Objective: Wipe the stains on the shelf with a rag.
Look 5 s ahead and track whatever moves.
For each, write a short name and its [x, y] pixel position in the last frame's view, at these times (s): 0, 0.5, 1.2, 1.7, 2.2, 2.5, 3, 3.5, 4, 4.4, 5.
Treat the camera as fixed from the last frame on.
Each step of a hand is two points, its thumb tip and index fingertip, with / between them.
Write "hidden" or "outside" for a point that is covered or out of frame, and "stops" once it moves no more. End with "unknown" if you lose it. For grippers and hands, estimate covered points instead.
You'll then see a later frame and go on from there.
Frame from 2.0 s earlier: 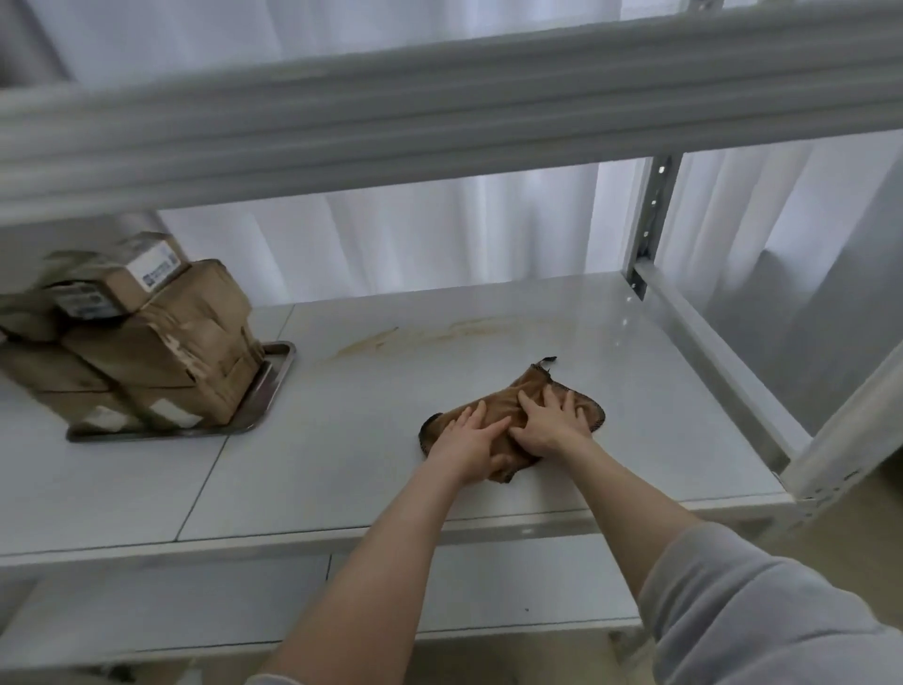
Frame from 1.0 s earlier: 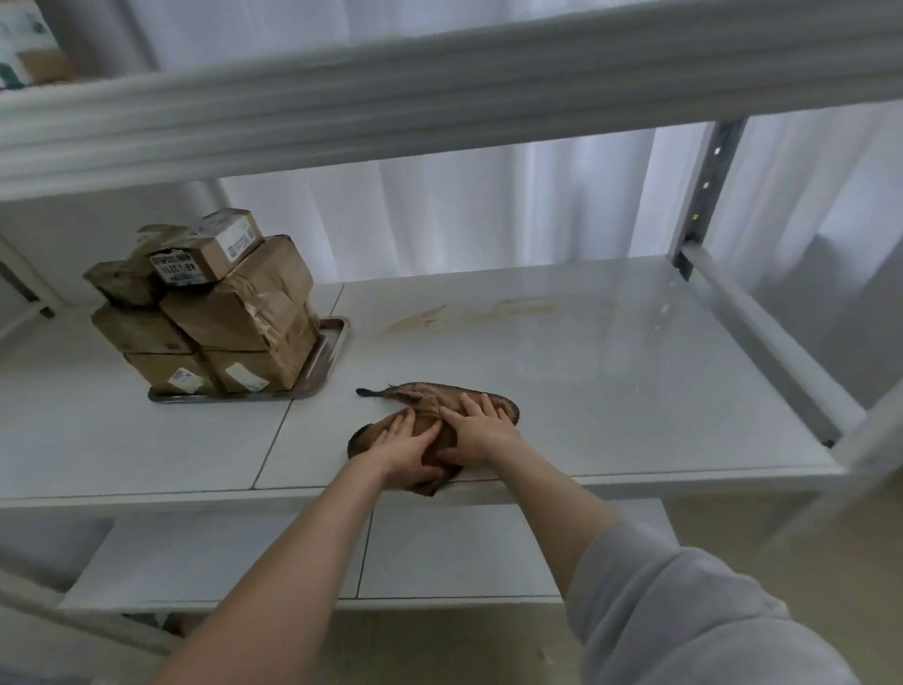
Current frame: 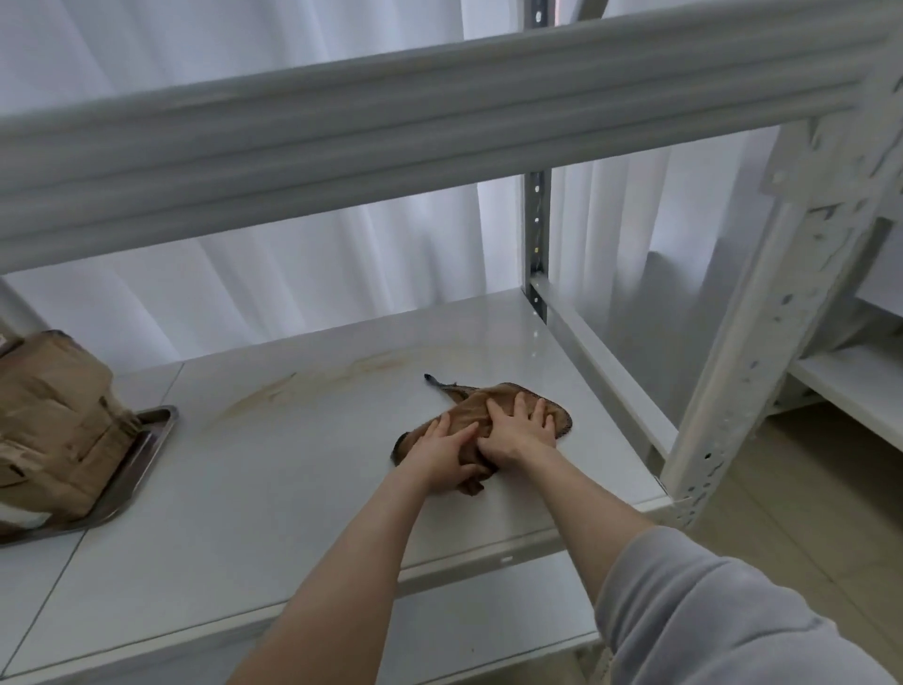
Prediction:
brown rag: [480, 425] [412, 397] [472, 354] [346, 393] [506, 381] [464, 382] [350, 406] [509, 410] [443, 419] [274, 437] [286, 385]
left hand: [484, 465]/[474, 417] [426, 416]/[412, 378] [471, 376]/[468, 347] [360, 407]/[342, 379] [503, 408]/[509, 377] [452, 410]/[458, 375] [350, 431]/[348, 396] [485, 442]/[503, 408] [424, 455]/[418, 413] [266, 471]/[248, 437] [268, 404]/[263, 384]
right hand: [483, 438]/[491, 396] [420, 399]/[424, 369] [478, 352]/[482, 332] [357, 399]/[351, 378] [518, 384]/[521, 364] [468, 382]/[473, 361] [357, 431]/[363, 396] [519, 407]/[529, 389] [421, 432]/[440, 399] [262, 461]/[264, 432] [273, 396]/[288, 376]

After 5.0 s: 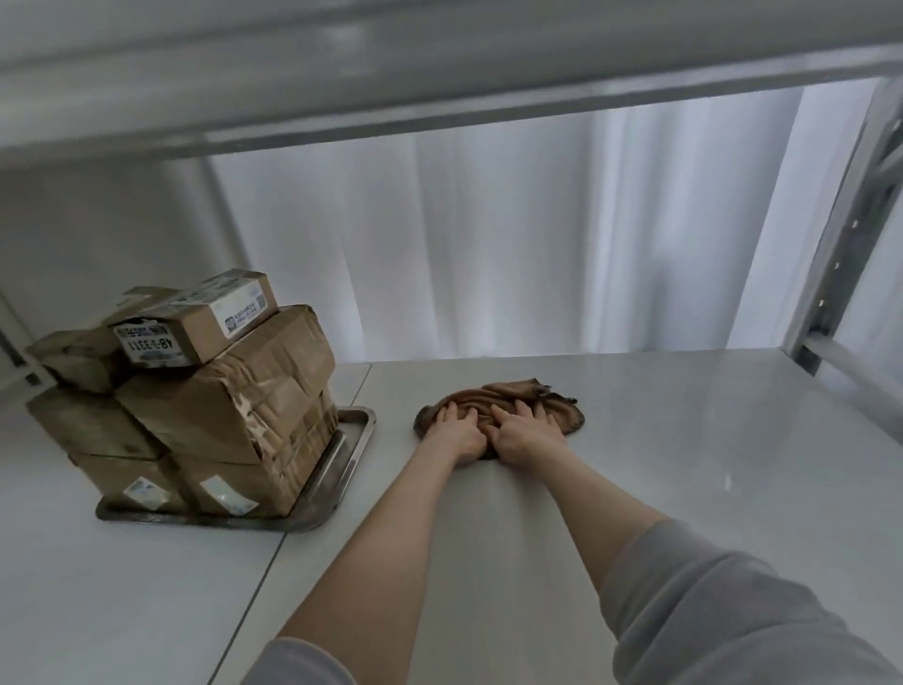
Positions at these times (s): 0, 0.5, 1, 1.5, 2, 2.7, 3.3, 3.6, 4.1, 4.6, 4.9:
brown rag: [495, 412] [515, 410] [431, 444] [611, 453] [429, 479] [670, 482] [656, 504] [635, 457] [648, 460] [713, 463] [546, 452]
left hand: [477, 431]/[465, 404] [502, 440]/[490, 410] [437, 498]/[412, 485] [605, 518]/[594, 462] [444, 534]/[401, 484] [653, 498]/[647, 507] [601, 469]/[612, 461] [604, 466]/[586, 459] [629, 497]/[629, 470] [690, 501]/[697, 475] [519, 485]/[522, 480]
right hand: [483, 421]/[493, 402] [507, 423]/[511, 400] [447, 474]/[417, 463] [618, 469]/[605, 441] [441, 531]/[409, 487] [673, 480]/[660, 487] [730, 489]/[689, 480] [698, 462]/[660, 459] [661, 494]/[636, 474] [705, 482]/[705, 470] [540, 480]/[533, 449]

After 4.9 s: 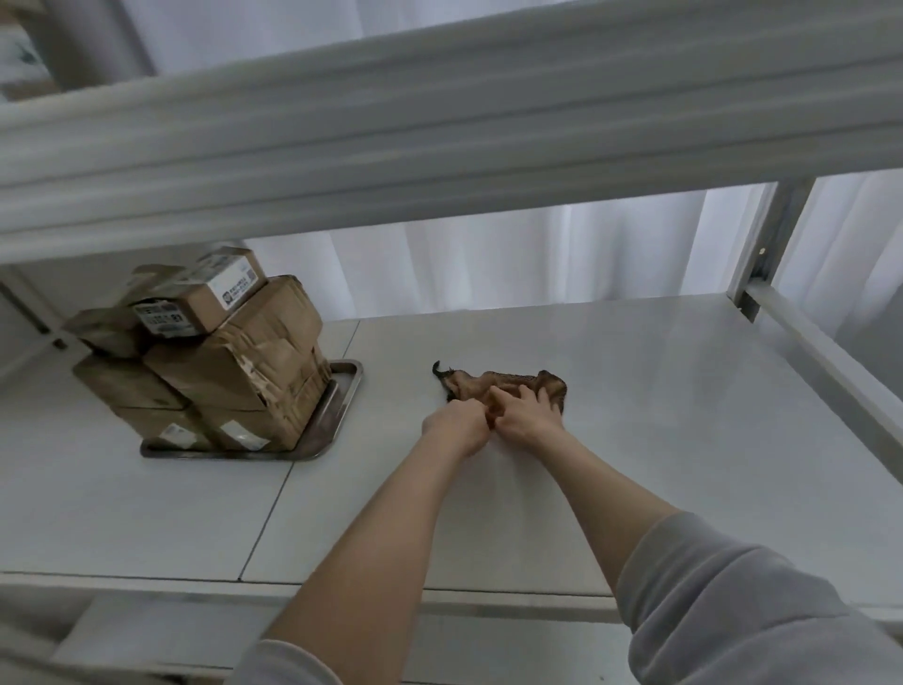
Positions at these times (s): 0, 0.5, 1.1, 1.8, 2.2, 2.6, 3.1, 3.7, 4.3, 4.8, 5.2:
brown rag: [501, 393] [433, 380] [436, 354] [624, 345] [549, 360] [658, 368] [649, 371] [713, 333] [630, 358] [759, 394] [643, 384]
left hand: [476, 419]/[482, 416] [386, 389]/[391, 385] [398, 340]/[397, 354] [490, 336]/[475, 345] [558, 337]/[539, 340] [619, 377]/[616, 377] [707, 377]/[653, 361] [745, 352]/[744, 326] [665, 385]/[650, 355] [797, 429]/[798, 412] [688, 414]/[669, 389]
right hand: [494, 415]/[492, 391] [410, 400]/[403, 373] [415, 367]/[414, 348] [598, 343]/[616, 329] [540, 378]/[532, 364] [689, 385]/[662, 371] [741, 374]/[726, 358] [796, 358]/[779, 344] [761, 411]/[803, 393] [806, 451]/[827, 419] [792, 445]/[828, 421]

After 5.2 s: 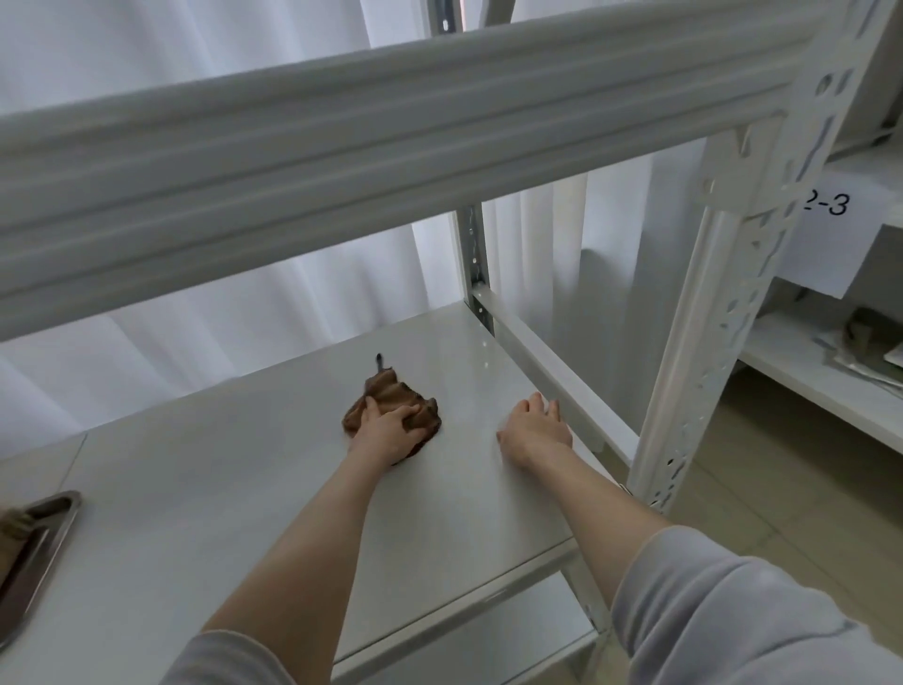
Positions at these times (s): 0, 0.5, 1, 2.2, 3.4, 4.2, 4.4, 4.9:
brown rag: [391, 411] [500, 384] [368, 431] [179, 544] [104, 577] [359, 509] [308, 525] [438, 470]
left hand: [430, 426]/[418, 406] [518, 405]/[532, 392] [402, 449]/[394, 421] [236, 549]/[210, 511] [163, 580]/[118, 545] [398, 554]/[395, 491] [358, 567]/[329, 488] [487, 513]/[462, 441]
right hand: [507, 426]/[530, 395] [540, 392]/[539, 381] [450, 443]/[492, 400] [303, 501]/[338, 454] [191, 545]/[220, 495] [419, 496]/[418, 469] [416, 497]/[411, 465] [532, 472]/[531, 454]

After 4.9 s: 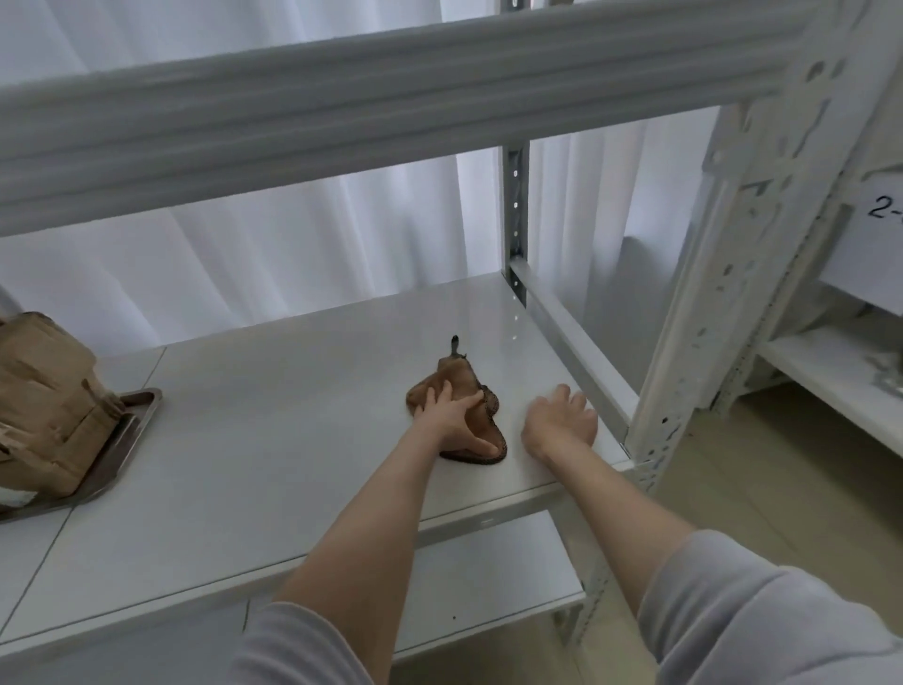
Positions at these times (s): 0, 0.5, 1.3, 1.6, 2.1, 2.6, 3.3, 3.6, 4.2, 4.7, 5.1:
brown rag: [456, 410] [477, 393] [494, 418] [372, 431] [361, 449] [162, 499] [212, 514] [187, 539] [225, 532] [452, 447] [561, 437]
left hand: [494, 450]/[481, 390] [517, 430]/[492, 373] [506, 465]/[519, 410] [416, 462]/[385, 408] [402, 484]/[385, 429] [208, 523]/[183, 471] [240, 547]/[247, 497] [194, 585]/[211, 523] [261, 575]/[252, 492] [495, 488]/[486, 433] [598, 480]/[577, 425]
right hand: [540, 422]/[542, 409] [570, 405]/[569, 386] [527, 401]/[533, 392] [478, 427]/[504, 402] [395, 438]/[396, 416] [247, 481]/[265, 458] [256, 481]/[264, 460] [232, 495]/[236, 477] [327, 473]/[327, 453] [495, 428]/[497, 419] [573, 415]/[572, 398]

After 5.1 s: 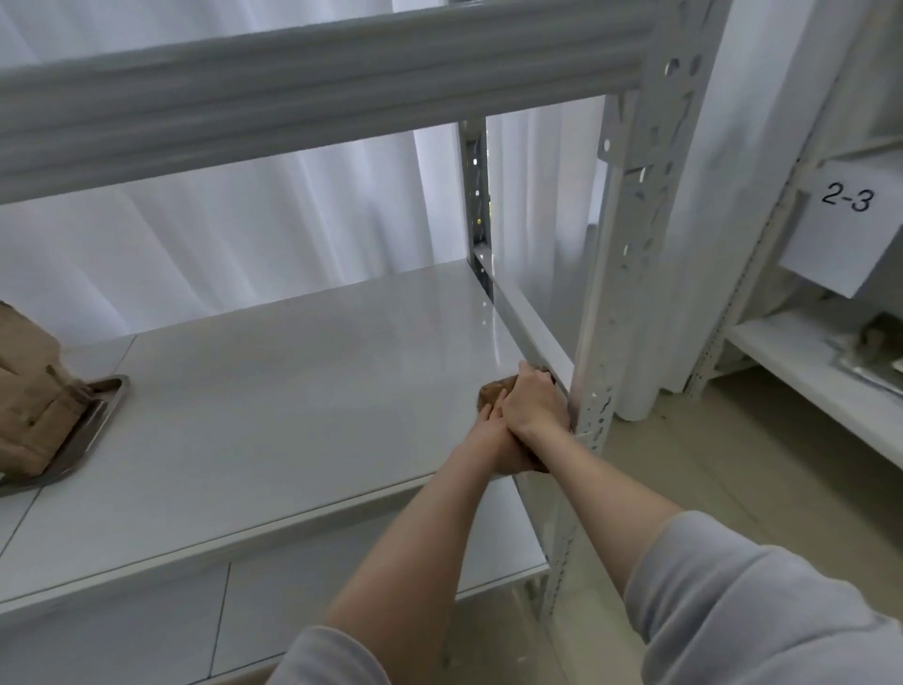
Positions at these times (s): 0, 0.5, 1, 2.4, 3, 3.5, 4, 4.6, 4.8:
brown rag: [508, 412] [433, 391] [483, 368] [138, 436] [279, 367] [187, 361] [414, 305] [418, 300] [471, 306]
left hand: [539, 451]/[524, 402] [467, 428]/[458, 377] [501, 403]/[500, 356] [76, 421]/[76, 397] [155, 405]/[156, 390] [142, 364]/[156, 349] [272, 339]/[289, 324] [328, 332]/[339, 334] [330, 333]/[339, 334]
right hand: [516, 390]/[518, 376] [456, 406]/[450, 375] [498, 359]/[506, 351] [99, 468]/[102, 439] [259, 370]/[262, 355] [164, 382]/[160, 374] [388, 308]/[402, 295] [399, 306]/[400, 290] [448, 309]/[459, 292]

